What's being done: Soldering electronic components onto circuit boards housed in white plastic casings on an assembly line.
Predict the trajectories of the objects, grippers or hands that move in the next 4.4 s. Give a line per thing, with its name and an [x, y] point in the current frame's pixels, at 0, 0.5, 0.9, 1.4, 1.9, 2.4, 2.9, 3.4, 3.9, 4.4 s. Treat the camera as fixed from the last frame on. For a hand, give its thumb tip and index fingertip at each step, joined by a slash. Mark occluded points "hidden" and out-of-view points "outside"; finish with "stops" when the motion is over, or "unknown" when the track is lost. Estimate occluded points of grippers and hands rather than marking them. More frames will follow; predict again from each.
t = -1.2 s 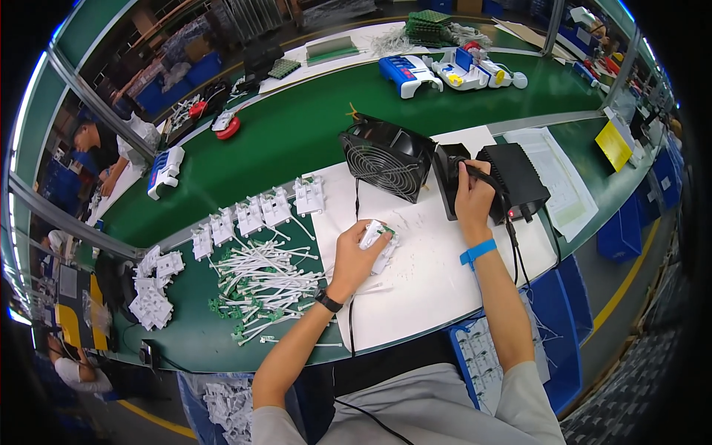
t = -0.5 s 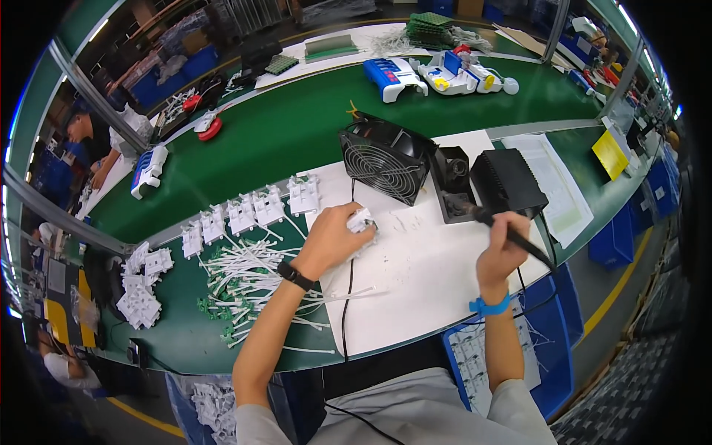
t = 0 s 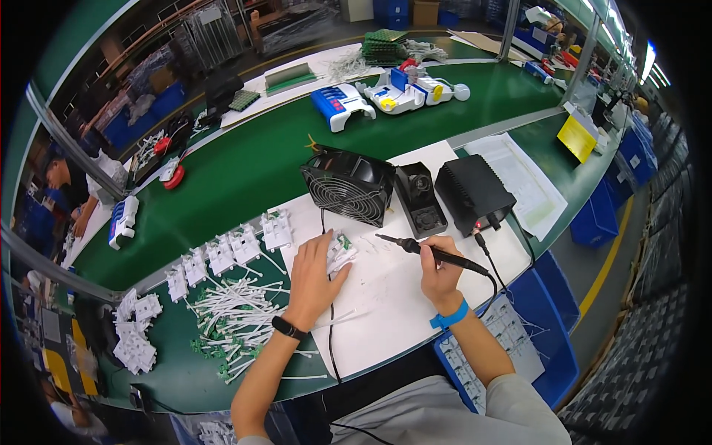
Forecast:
black soldering iron: [434, 253] [434, 250] [435, 248] [443, 243] [449, 236] [438, 259] [437, 272] [444, 267] [453, 256] [411, 261]
left hand: [345, 264]/[329, 232] [338, 269]/[327, 236] [339, 268]/[330, 239] [341, 268]/[341, 246] [344, 266]/[345, 243] [336, 272]/[340, 248] [337, 275]/[341, 251] unknown
right hand: [418, 246]/[422, 244] [420, 242]/[422, 241] [423, 239]/[424, 240] [434, 235]/[433, 239] [445, 228]/[441, 232] [429, 252]/[430, 253] [424, 268]/[429, 267] [431, 263]/[435, 261] [450, 256]/[453, 251] [400, 262]/[404, 254]

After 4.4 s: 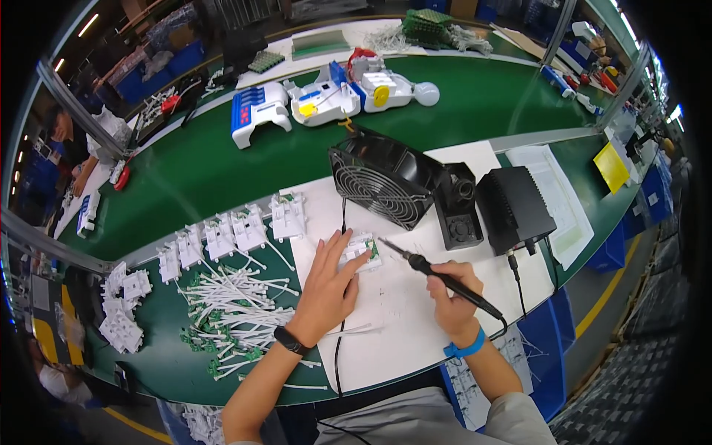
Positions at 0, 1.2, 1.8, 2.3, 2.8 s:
black soldering iron: [442, 277] [451, 260] [439, 263] stops
right hand: [429, 275]/[435, 268] [431, 258]/[440, 250] [424, 260]/[431, 257] stops

